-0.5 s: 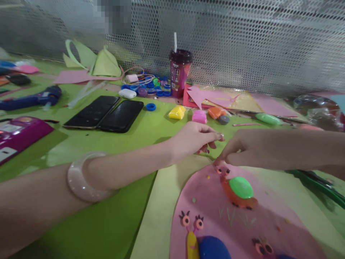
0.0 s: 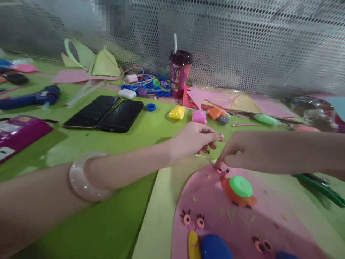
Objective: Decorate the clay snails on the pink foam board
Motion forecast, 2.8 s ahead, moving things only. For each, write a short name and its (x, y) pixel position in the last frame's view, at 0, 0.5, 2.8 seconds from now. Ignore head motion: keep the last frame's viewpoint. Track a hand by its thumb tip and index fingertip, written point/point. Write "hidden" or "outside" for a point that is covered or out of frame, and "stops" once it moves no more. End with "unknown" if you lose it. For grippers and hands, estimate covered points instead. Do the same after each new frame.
left hand: (221, 139)/(221, 143) (214, 142)/(222, 143) unknown

